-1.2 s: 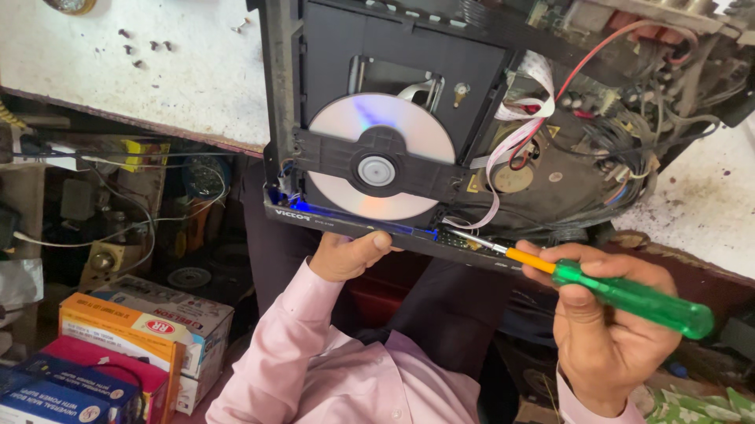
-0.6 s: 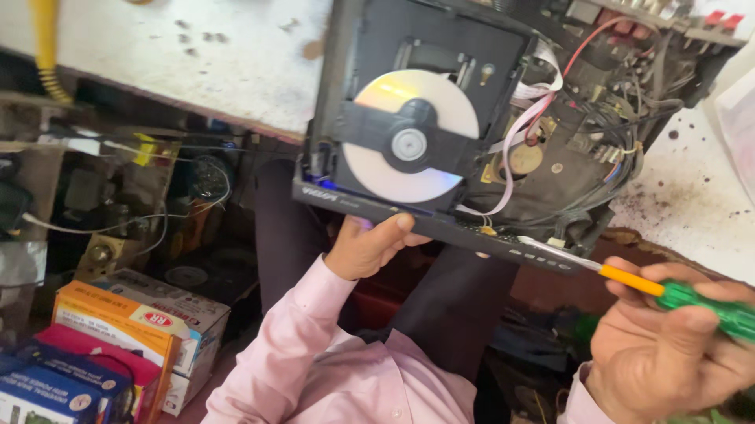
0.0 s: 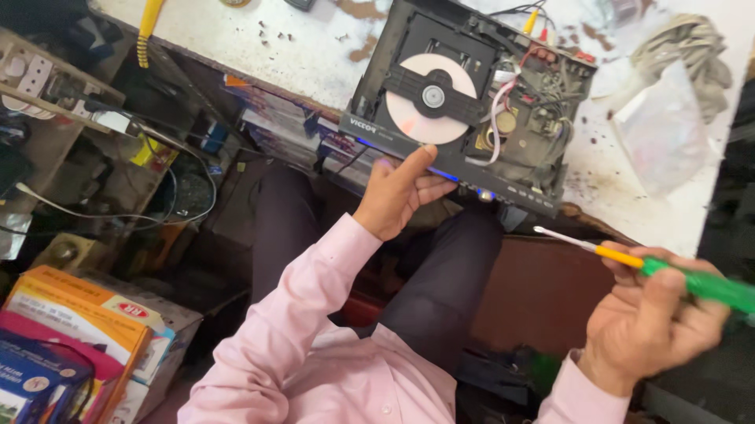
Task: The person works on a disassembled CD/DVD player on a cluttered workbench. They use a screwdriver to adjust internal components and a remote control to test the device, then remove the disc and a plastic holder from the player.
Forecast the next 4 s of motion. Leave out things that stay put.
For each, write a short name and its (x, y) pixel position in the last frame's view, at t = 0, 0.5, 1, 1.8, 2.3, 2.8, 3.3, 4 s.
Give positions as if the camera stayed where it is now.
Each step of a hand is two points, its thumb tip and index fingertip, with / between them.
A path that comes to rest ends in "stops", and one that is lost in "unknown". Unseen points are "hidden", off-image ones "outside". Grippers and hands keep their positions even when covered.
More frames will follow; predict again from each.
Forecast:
open black DVD player: (467, 106) (471, 92) stops
green-handled screwdriver: (646, 265) (613, 203) (584, 177) (586, 185) stops
shiny silver disc: (432, 98) (429, 92) (421, 91) (421, 91) (437, 93) (456, 97) outside outside
black plastic disc holder: (433, 97) (427, 94) (417, 95) (409, 91) (550, 50) (648, 191) (630, 161) (630, 161)
left hand: (426, 151)/(441, 146) (425, 138)/(441, 145) (388, 151)/(403, 171) (322, 103)/(321, 105) (427, 116)/(411, 60) (443, 139)/(439, 61) outside (331, 16)/(325, 0)
right hand: (666, 275)/(668, 267) (596, 201)/(617, 191) (586, 179)/(606, 168) (440, 118)/(444, 99) (568, 106)/(579, 85) (651, 218)/(666, 215) (597, 170)/(601, 163) (429, 112)/(419, 101)

